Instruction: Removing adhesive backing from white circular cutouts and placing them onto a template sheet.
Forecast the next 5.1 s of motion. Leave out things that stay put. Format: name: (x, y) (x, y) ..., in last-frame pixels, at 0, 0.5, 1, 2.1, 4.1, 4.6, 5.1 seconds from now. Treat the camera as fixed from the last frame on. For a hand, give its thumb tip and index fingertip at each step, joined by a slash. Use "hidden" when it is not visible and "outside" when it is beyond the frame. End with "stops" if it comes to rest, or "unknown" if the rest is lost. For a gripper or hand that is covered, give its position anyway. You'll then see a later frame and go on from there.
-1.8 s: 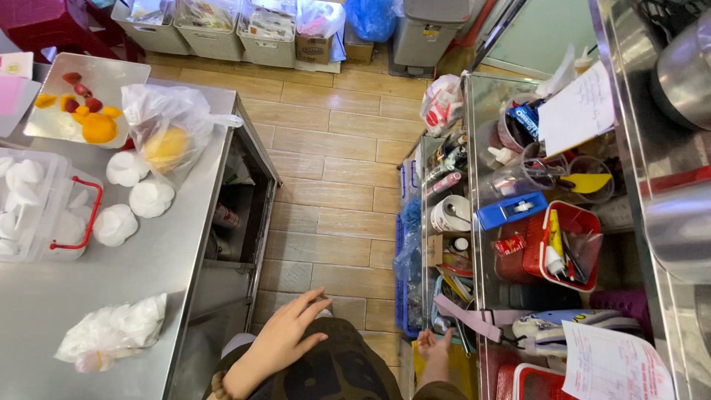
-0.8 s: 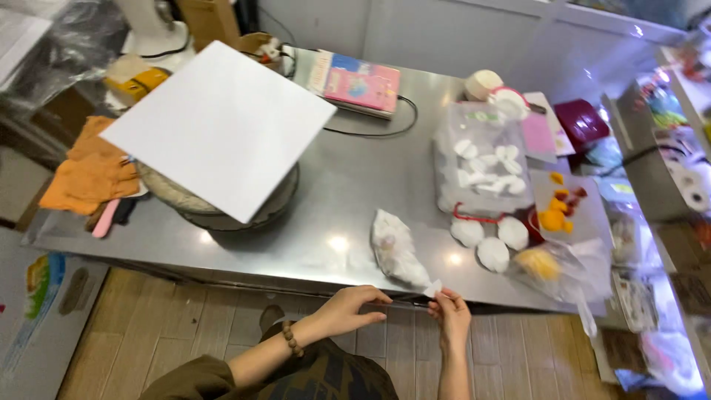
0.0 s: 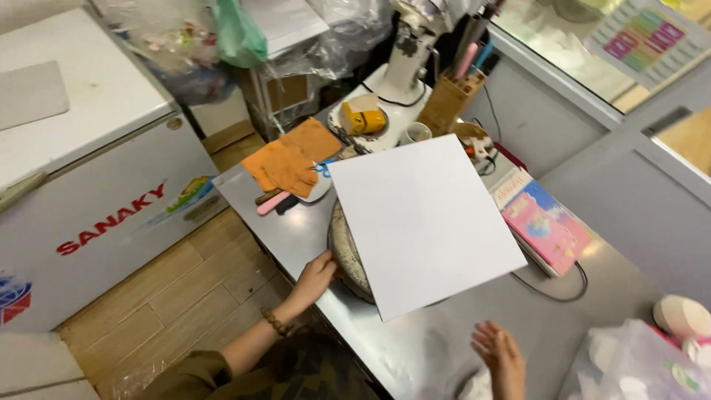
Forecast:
square white board: (425, 222) (412, 205) (396, 184) (422, 171) stops
round metal cake turntable: (351, 253) (340, 241) (333, 222) (375, 203) stops
crumpled white plastic bag: (477, 388) hidden hidden outside hidden hidden hidden
left hand: (334, 264)/(337, 255) (309, 226)/(312, 229) (314, 209)/(327, 224) (309, 237)/(309, 233) (341, 289)/(314, 269) (252, 222)/(216, 232) (138, 336)/(90, 342)
right hand: (507, 334)/(496, 325) (435, 272)/(449, 262) unknown

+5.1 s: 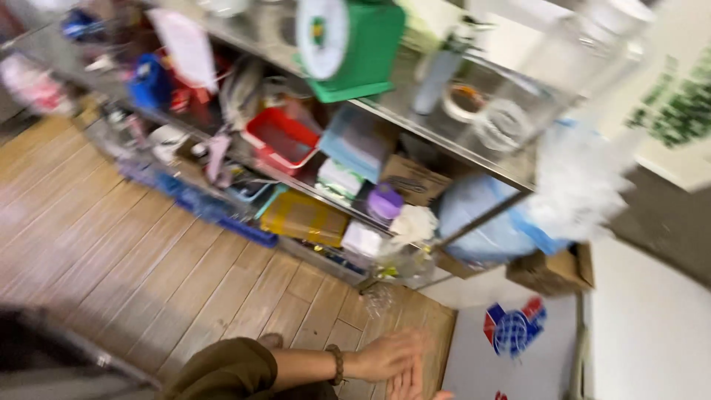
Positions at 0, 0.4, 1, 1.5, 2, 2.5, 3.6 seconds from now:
purple circle paper punch: (384, 201) (384, 201) (351, 228) outside outside hidden hidden
yellow-taped cardboard folder: (304, 218) (304, 218) (304, 218) (304, 218) (304, 218) (304, 218) (277, 208)
left hand: (410, 373)/(429, 354) (379, 301)/(379, 288) (293, 292)/(297, 269) (317, 349)/(322, 348) (282, 352)/(290, 354) (247, 252)/(244, 248) (266, 234)/(272, 218)

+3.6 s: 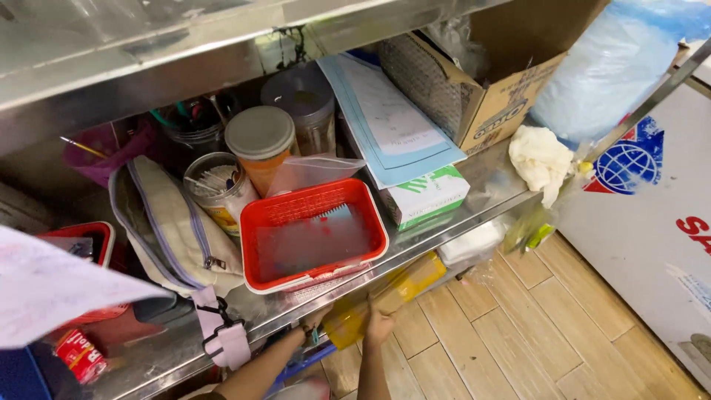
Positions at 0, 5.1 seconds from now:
yellow-taped cardboard folder: (381, 298) outside
left hand: (338, 296)/(324, 275) outside

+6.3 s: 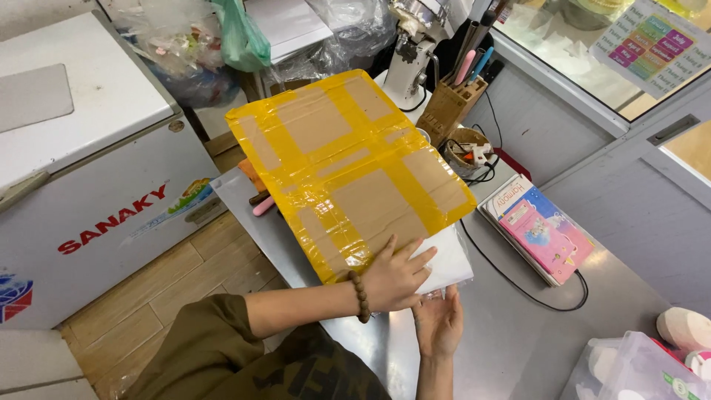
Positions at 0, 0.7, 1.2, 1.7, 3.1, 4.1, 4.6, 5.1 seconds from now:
left hand: (416, 294)/(419, 273) (422, 284)/(415, 273) (423, 293)/(416, 276) (424, 284)/(429, 275) (422, 279)/(412, 274) (431, 276)/(418, 273) stops
right hand: (458, 293)/(445, 265) (463, 291)/(448, 262) (462, 291)/(448, 261) (463, 291)/(449, 260) (438, 292)/(459, 285) (429, 280)/(423, 279) (434, 286)/(433, 283) (432, 278)/(426, 285)

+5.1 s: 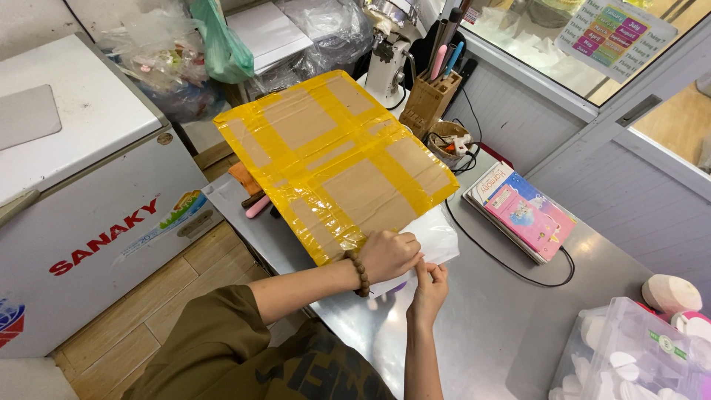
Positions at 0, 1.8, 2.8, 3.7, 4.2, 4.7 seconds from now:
plastic pack of white sheets: (430, 239) (384, 252) stops
white paper sheet: (403, 279) (522, 389) (478, 342) (502, 339) (473, 325) (431, 350)
left hand: (419, 256)/(406, 254) (501, 357)/(495, 344) (424, 326)/(426, 323) (451, 324)/(455, 315) (437, 316)/(429, 299) (399, 267)/(394, 267)
right hand: (421, 262)/(416, 269) outside (487, 365)/(488, 362) (516, 361)/(506, 352) unknown

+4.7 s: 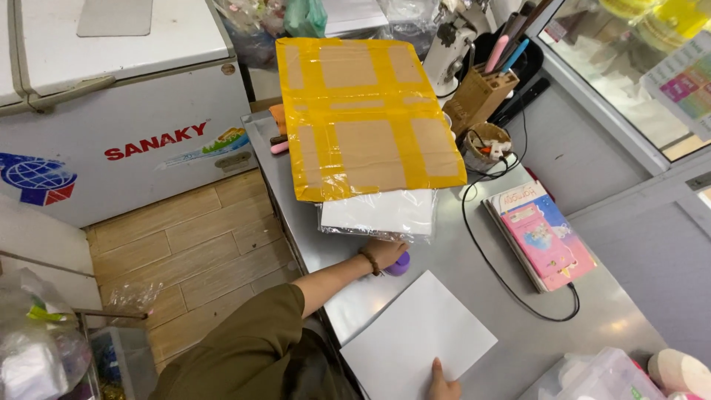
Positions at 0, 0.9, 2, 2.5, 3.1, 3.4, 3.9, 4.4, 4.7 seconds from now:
purple circle paper punch: (396, 262) (421, 290) (421, 292) (419, 288) (413, 301) stops
white paper sheet: (417, 341) (404, 355) stops
left hand: (406, 248)/(402, 248) (435, 285)/(430, 267) (434, 275)/(424, 279) (428, 268)/(426, 268) (431, 278)/(431, 258) (429, 278)/(429, 257) (428, 277)/(428, 258) (423, 278)/(427, 259) (422, 278)/(426, 260)
right hand: (443, 374)/(446, 377) (424, 359)/(428, 365) (416, 371)/(419, 372) (416, 371)/(419, 373) (421, 369)/(422, 370) stops

